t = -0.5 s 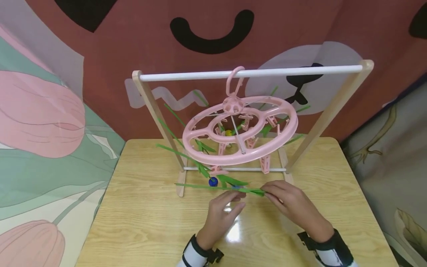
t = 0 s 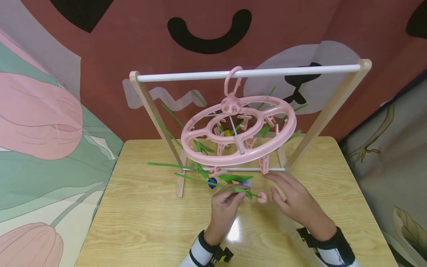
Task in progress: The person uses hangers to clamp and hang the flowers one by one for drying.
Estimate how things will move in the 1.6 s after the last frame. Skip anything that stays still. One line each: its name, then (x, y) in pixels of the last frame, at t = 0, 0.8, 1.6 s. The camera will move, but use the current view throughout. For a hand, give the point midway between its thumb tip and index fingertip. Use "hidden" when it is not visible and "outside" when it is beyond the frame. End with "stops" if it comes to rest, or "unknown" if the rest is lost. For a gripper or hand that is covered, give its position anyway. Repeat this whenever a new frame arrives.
right hand: (268, 182) (263, 157) unknown

